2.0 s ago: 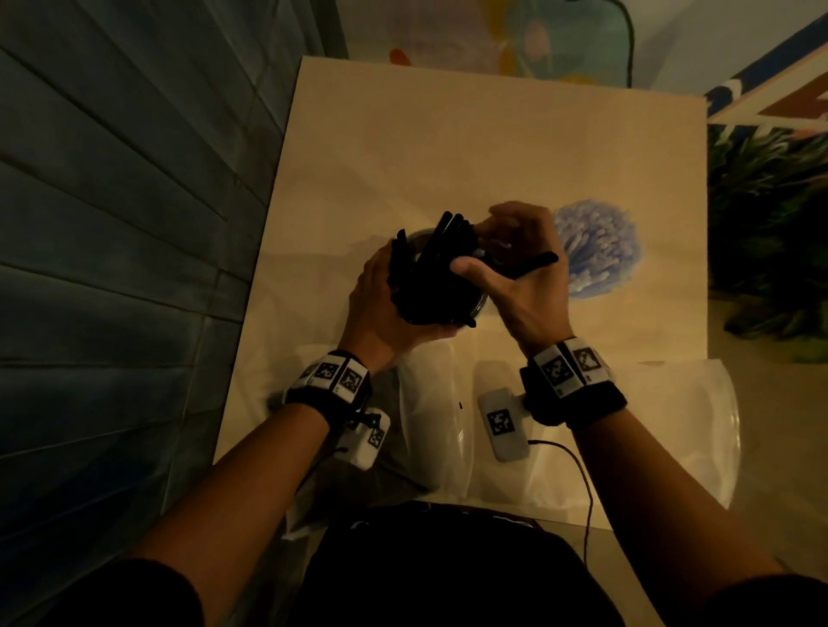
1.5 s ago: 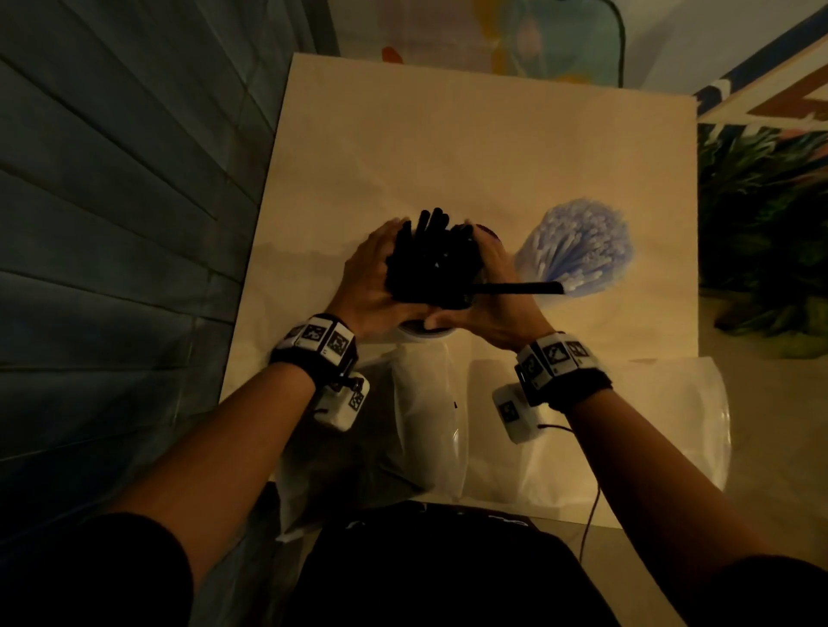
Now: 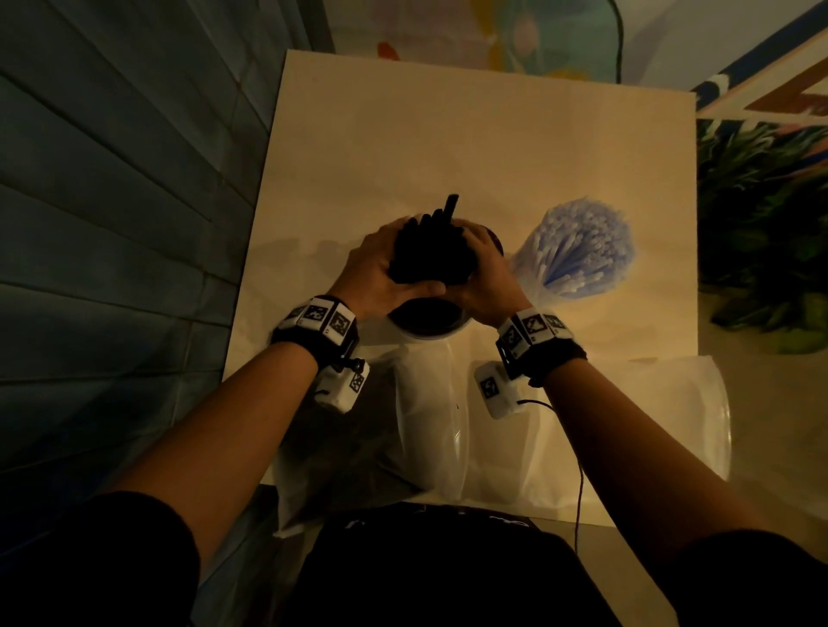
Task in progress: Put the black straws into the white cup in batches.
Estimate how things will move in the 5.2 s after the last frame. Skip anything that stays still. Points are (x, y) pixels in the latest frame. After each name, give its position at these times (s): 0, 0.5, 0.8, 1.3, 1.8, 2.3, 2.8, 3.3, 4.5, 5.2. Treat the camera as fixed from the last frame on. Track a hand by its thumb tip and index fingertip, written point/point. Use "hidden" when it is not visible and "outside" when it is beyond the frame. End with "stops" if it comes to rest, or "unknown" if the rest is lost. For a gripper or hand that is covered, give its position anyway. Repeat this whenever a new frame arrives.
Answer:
clear plastic bag: (382, 429) (382, 429) (382, 429) (382, 429) (382, 429) (356, 437) (354, 439) (353, 441) (356, 484) (356, 484)
large bunch of black straws: (431, 251) (431, 255) (435, 250) (428, 282) stops
bunch of black straws: hidden hidden hidden hidden (448, 410) (433, 386) (442, 380) (453, 394) (502, 407) (360, 375)
left hand: (449, 281)/(419, 222) (447, 291)/(427, 225) (445, 279)/(423, 224) (349, 327)/(292, 253) (371, 458)/(336, 372) (372, 448)/(341, 376) (370, 457)/(343, 380) (360, 452)/(337, 377) (476, 461)/(461, 394) (417, 399)/(398, 411)
right hand: (420, 288)/(441, 232) (420, 299)/(440, 232) (421, 287)/(442, 229) (503, 356)/(496, 356) (438, 437)/(437, 446) (407, 393)/(404, 396) (416, 382)/(414, 390) (468, 366)/(462, 379) (452, 402)/(447, 408) (492, 355)/(446, 322)

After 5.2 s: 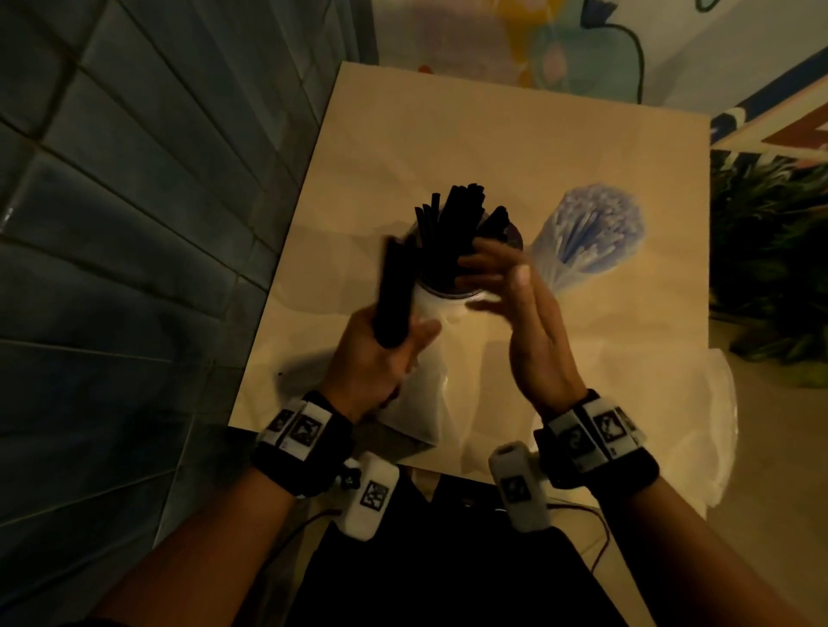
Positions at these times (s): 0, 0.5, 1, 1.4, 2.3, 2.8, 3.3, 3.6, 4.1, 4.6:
large bunch of black straws: (455, 233) (455, 233) (455, 233) (455, 233) (455, 233) (459, 235) (456, 219) (462, 227) (461, 217) (457, 232)
bunch of black straws: (395, 295) (344, 261) (483, 308) (518, 177) (508, 200) (501, 197) hidden hidden hidden hidden
left hand: (442, 321)/(424, 330) (420, 290)/(404, 299) (447, 377)/(443, 350) (364, 373)/(360, 352) (402, 348)/(376, 315) (468, 302)/(426, 214) (485, 263)/(452, 207) (467, 278)/(436, 207) (460, 238)/(438, 202) (397, 259)/(364, 231)
right hand: (512, 271)/(473, 252) (447, 279)/(392, 309) (434, 275)/(440, 300) (479, 148)/(490, 169) (469, 189)/(500, 170) (475, 240)/(549, 174) (456, 226)/(444, 210) (468, 284)/(518, 206) (453, 230)/(470, 200) (537, 239)/(540, 233)

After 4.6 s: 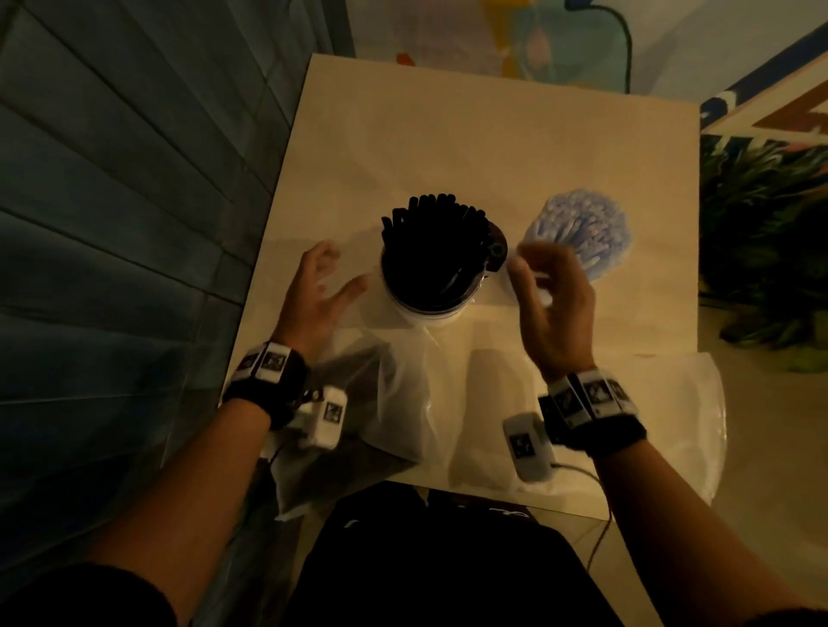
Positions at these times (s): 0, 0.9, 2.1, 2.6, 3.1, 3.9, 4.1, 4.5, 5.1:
clear plastic bag: (362, 420) (358, 417) (364, 412) (365, 418) (365, 413) (365, 413) (365, 413) (367, 408) (376, 409)
bunch of black straws: hidden hidden (461, 370) (546, 336) (517, 292) (477, 207) hidden hidden hidden
bunch of black straws: hidden hidden hidden hidden hidden hidden hidden (448, 389) (444, 364)
left hand: (371, 278)/(336, 245) (353, 427)/(340, 384) (340, 406)/(338, 374) (340, 402)/(353, 360) (386, 304)/(433, 324) (344, 348)/(347, 357) (343, 365)/(340, 361) (383, 403)/(364, 353) (377, 380)/(376, 365)
right hand: (515, 259)/(518, 251) (408, 388)/(413, 369) (481, 331)/(474, 346) (594, 263)/(585, 299) (522, 217)/(523, 227) (441, 192)/(453, 199) (479, 182)/(494, 182) (471, 380)/(467, 397) (413, 378)/(417, 371)

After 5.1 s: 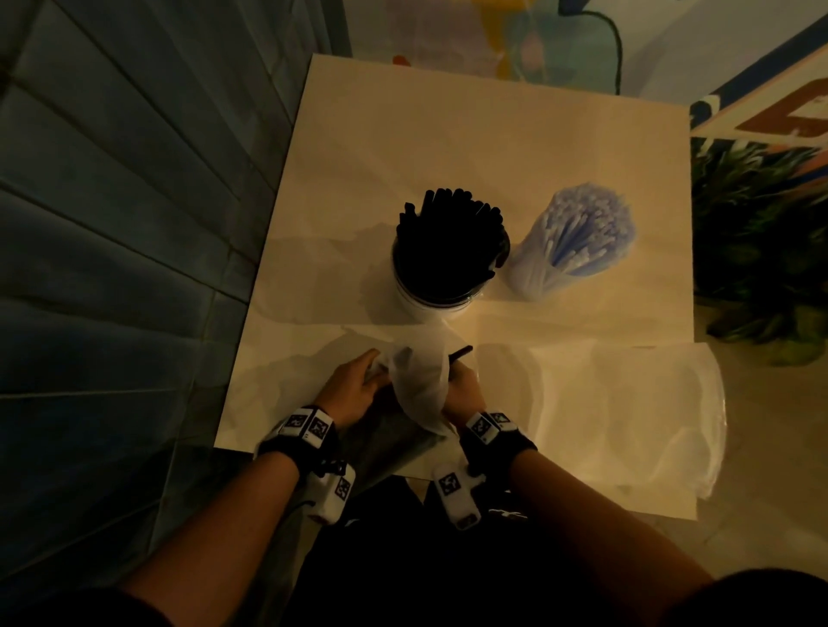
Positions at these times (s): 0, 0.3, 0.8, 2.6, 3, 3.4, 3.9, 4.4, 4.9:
clear plastic bag: (388, 403) (390, 402) (385, 400) (365, 403) stops
bunch of black straws: (453, 358) (462, 355) (463, 360) (349, 264) (359, 276) (493, 315) (500, 318) (454, 358) (501, 191)
left hand: (387, 375)/(385, 360) (384, 371)/(385, 360) (380, 364)/(381, 358) (397, 231)/(400, 258) (454, 279)/(448, 295) unknown
right hand: (423, 373)/(425, 366) (441, 359)/(447, 358) (454, 343)/(452, 351) (514, 287)/(476, 305) (486, 294)/(420, 308) (446, 325)/(438, 317) (460, 294)/(475, 313) (402, 356)/(426, 365) (464, 152)/(471, 182)

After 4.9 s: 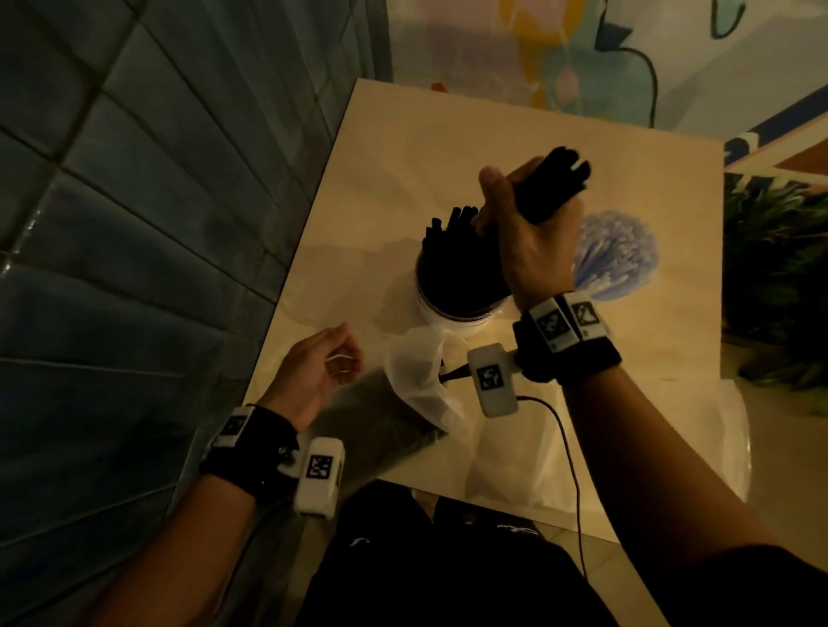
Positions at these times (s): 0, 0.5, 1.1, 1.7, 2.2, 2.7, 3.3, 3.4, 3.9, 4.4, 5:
bunch of black straws: (454, 375) (454, 375) (442, 374) (469, 373) (500, 353) (570, 295) (476, 318) (471, 314) (477, 324) (528, 288) (579, 256)
left hand: (346, 326)/(356, 347) (354, 346)/(358, 360) (379, 404)/(354, 362) (378, 401)/(385, 378) (370, 388)/(372, 369) (486, 369)/(460, 297) (466, 378)/(459, 377) (462, 374)/(463, 380) (474, 377)/(436, 396) (497, 351)/(494, 338) (435, 305)/(451, 339)
right hand: (491, 172)/(496, 200) (514, 212)/(533, 210) (430, 378)/(435, 404) (435, 366)/(435, 379) (484, 340)/(486, 346) (535, 266)/(538, 275) (414, 329)/(441, 329) (412, 333)/(436, 310) (504, 256)/(485, 262) (489, 261)/(484, 297) (543, 226)/(540, 281)

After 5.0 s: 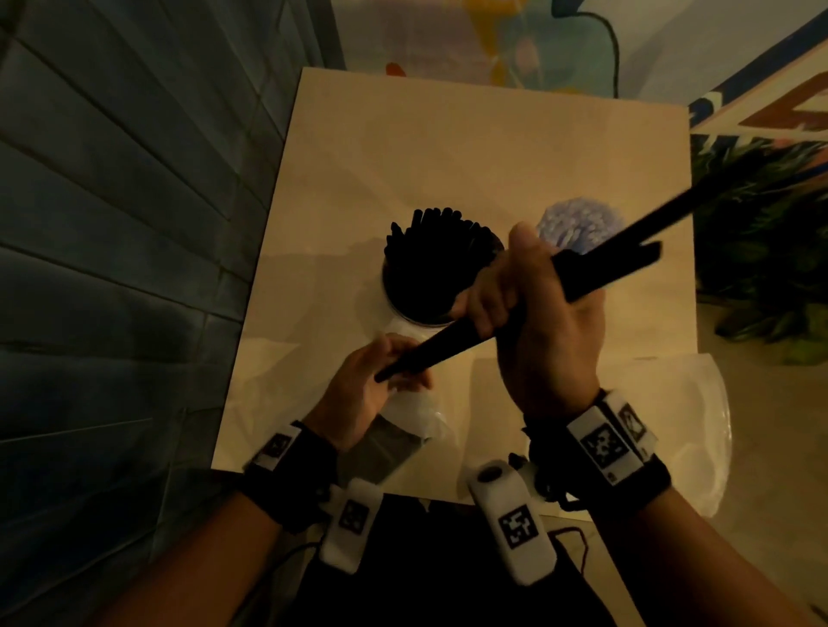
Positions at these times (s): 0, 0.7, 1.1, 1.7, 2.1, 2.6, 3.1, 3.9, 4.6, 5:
clear plastic bag: (382, 424) (382, 424) (382, 424) (382, 424) (382, 424) (382, 424) (382, 424) (372, 413) (363, 410) (361, 418)
large bunch of black straws: (437, 262) (437, 262) (437, 262) (439, 253) (437, 252) (437, 246) (433, 261) stops
bunch of black straws: (537, 295) (520, 221) (484, 246) hidden hidden hidden hidden hidden hidden hidden
bunch of black straws: hidden hidden hidden hidden hidden hidden hidden (424, 380) (442, 374) (472, 362)
left hand: (398, 328)/(423, 354) (382, 324)/(388, 341) (441, 330)/(385, 265) (448, 300)/(418, 233) (452, 290)/(425, 219) (454, 288)/(426, 212) (370, 344)/(329, 280) (367, 405)/(371, 387) (356, 398)/(343, 366) (379, 369)/(360, 326)
right hand: (502, 241)/(504, 304) (476, 197)/(478, 232) (445, 263)/(485, 211) (421, 298)/(461, 228) (425, 289)/(471, 203) (421, 292)/(451, 227) (480, 337)/(492, 315) (401, 381)/(398, 388) (435, 355)/(439, 370) (480, 330)/(484, 334)

